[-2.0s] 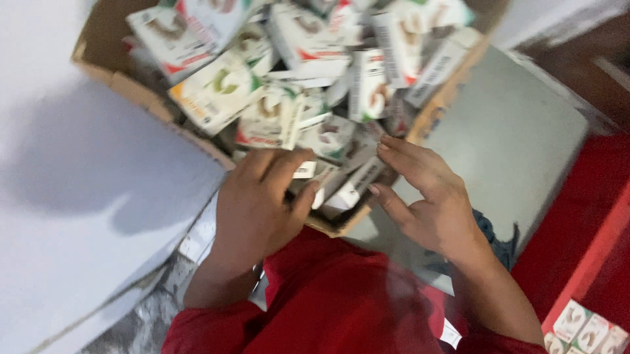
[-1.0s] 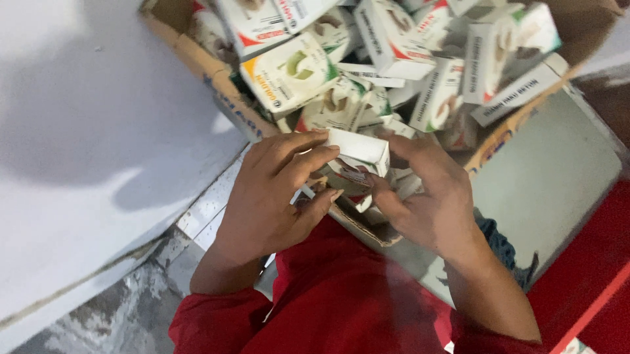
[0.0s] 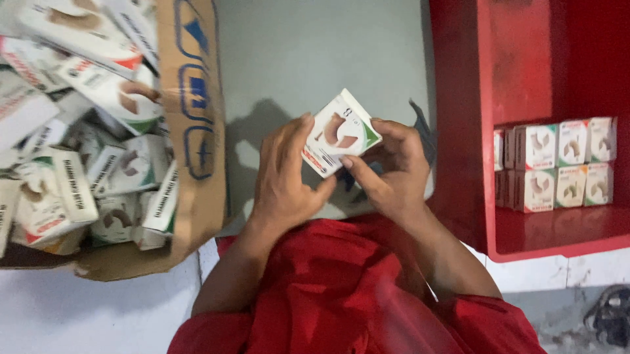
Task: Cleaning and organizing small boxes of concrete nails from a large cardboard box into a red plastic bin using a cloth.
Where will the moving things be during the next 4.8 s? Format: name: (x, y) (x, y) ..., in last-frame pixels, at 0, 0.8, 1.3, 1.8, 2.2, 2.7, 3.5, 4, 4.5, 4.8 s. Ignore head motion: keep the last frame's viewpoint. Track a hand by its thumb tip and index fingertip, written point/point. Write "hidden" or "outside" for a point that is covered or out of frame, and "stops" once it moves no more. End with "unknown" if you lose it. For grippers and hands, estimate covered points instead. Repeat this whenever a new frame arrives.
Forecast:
small white nail box with red and green corners: (340, 134) (316, 131) (323, 132) (321, 130) (322, 132) (321, 135) (326, 134) (325, 128) (327, 125) (325, 130)
dark blue cloth rag: (394, 162) (378, 133) (380, 141) (377, 139) (376, 139) (379, 141) (384, 149) (374, 154) (378, 153) (389, 155)
left hand: (330, 174)/(310, 118) (309, 159)/(296, 108) (320, 157)/(301, 108) (304, 160)/(288, 119) (309, 161)/(289, 119) (316, 159)/(308, 110) (312, 162)/(300, 112) stops
right hand: (346, 158)/(375, 123) (377, 123)/(378, 93) (325, 150)/(331, 126) (327, 152)/(338, 122) (328, 151)/(336, 123) (327, 153)/(328, 128) (327, 154)/(324, 135) (303, 169)/(302, 142) (293, 179)/(302, 132) (314, 168)/(334, 128)

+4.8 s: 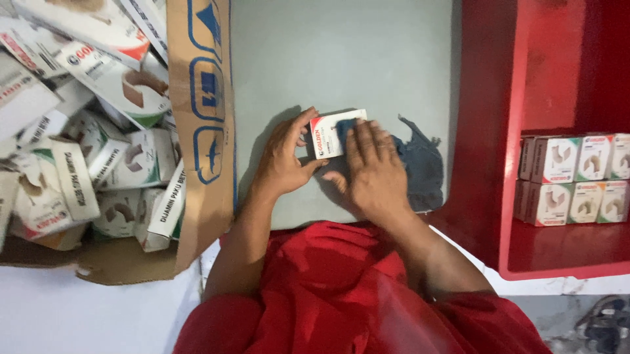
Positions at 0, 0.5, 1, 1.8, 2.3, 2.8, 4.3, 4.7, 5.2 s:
small white nail box with red and green corners: (339, 134) (342, 124) (341, 120) (339, 128) (337, 126) (332, 124) (332, 120) (341, 113) (336, 117)
left hand: (320, 163)/(310, 111) (313, 162)/(312, 106) (319, 157)/(312, 101) (318, 156)/(313, 99) (321, 158)/(314, 98) (317, 150)/(308, 92) (316, 153)/(308, 90) (313, 148)/(311, 92) (323, 148)/(310, 92)
right hand: (324, 173)/(348, 132) (306, 188)/(318, 137) (306, 179)/(313, 132) (333, 146)/(352, 113) (316, 156)/(339, 112) (320, 146)/(340, 110) (308, 150)/(335, 106) (321, 154)/(321, 128) (344, 125)/(348, 102)

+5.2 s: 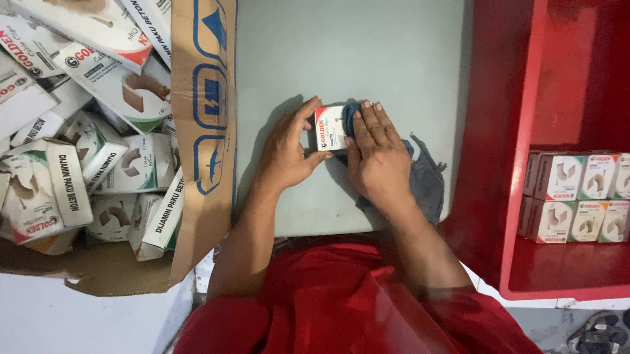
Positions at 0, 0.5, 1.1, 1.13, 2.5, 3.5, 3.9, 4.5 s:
left hand: (327, 157)/(316, 100) (328, 163)/(318, 100) (325, 163)/(318, 101) (325, 164)/(318, 101) (334, 153)/(329, 119) (329, 148)/(319, 112) (334, 154)/(321, 114) (324, 161)/(319, 106)
right hand: (349, 136)/(354, 112) (357, 144)/(360, 126) (357, 174)/(351, 134) (357, 174)/(353, 132) (347, 151)/(354, 118) (344, 153)/(349, 121) (339, 134)/(354, 100) (330, 157)/(339, 123)

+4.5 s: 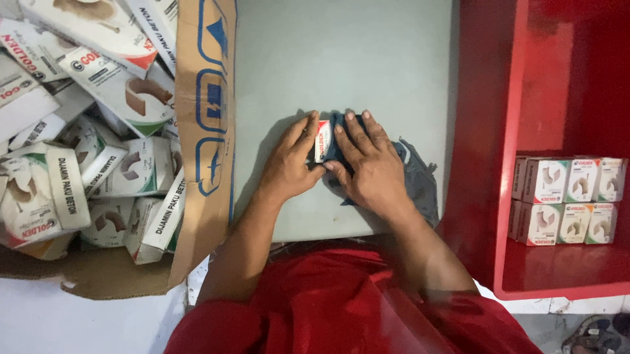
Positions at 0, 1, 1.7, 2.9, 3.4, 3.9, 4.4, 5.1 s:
small white nail box with red and green corners: (337, 141) (346, 137) (343, 144) (346, 143) (350, 148) (347, 148) (337, 151) (343, 151)
dark blue cloth rag: (400, 169) (399, 173) (402, 177) (400, 182) (406, 186) (412, 187) (402, 183) (408, 188)
left hand: (321, 166)/(317, 112) (324, 170)/(321, 114) (315, 153)/(310, 124) (319, 174)/(322, 149) (324, 171)/(330, 148) (329, 174)/(324, 140) (328, 182)/(319, 127) (327, 178)/(323, 130)
right hand: (327, 161)/(336, 128) (345, 165)/(360, 130) (343, 168)/(350, 141) (313, 187)/(329, 141) (350, 163)/(361, 142) (351, 167)/(354, 147) (309, 178)/(336, 131) (349, 165)/(358, 139)

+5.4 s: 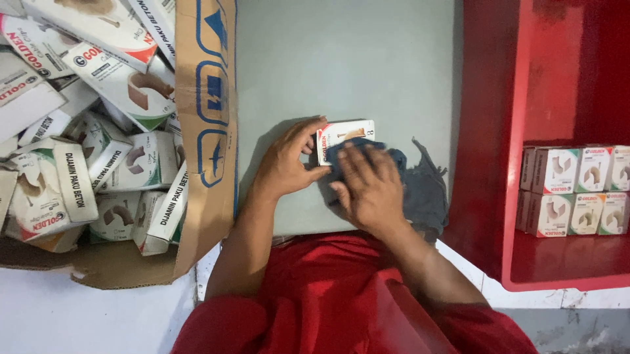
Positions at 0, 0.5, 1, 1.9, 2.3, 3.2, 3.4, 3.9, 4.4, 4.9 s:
small white nail box with red and green corners: (345, 141) (343, 144) (344, 141) (343, 146) (339, 145) (345, 142) (337, 148) (338, 141) (337, 146) (334, 147)
left hand: (327, 171)/(324, 122) (327, 172)/(327, 125) (328, 171)/(327, 120) (332, 153)/(329, 132) (330, 152)/(328, 126) (335, 157)/(335, 145) (329, 155)/(331, 137) (326, 151)/(322, 134) (330, 155)/(324, 135) (326, 154)/(326, 142)
right hand: (332, 183)/(338, 152) (328, 162)/(354, 122) (335, 168)/(363, 130) (355, 160)/(370, 133) (343, 160)/(335, 137) (340, 174)/(316, 160) (366, 167)/(357, 138) (371, 167)/(375, 132) (373, 158)/(369, 124) (338, 165)/(359, 132)

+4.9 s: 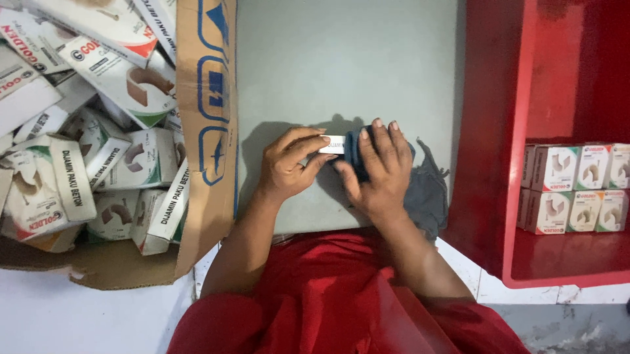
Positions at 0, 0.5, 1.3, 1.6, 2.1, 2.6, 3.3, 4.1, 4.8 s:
small white nail box with red and green corners: (337, 145) (342, 138) (346, 145) (340, 143) (347, 144) (350, 138) (346, 140) (346, 150) (350, 141)
dark blue cloth rag: (409, 182) (411, 180) (413, 179) (406, 176) (412, 181) (396, 177) (411, 177) (413, 186) (405, 185)
left hand: (329, 151)/(329, 139) (328, 144)/(328, 119) (332, 169)/(323, 113) (324, 173)/(318, 113) (327, 172)/(321, 111) (319, 169)/(317, 107) (326, 166)/(331, 120) (333, 175)/(343, 127) (343, 179)/(349, 137)
right hand: (340, 163)/(362, 129) (372, 143)/(374, 116) (357, 160)/(357, 139) (311, 177)/(338, 133) (332, 183)/(354, 145) (304, 188)/(314, 140) (341, 159)/(360, 128) (349, 187)/(348, 172) (339, 180)/(342, 151)

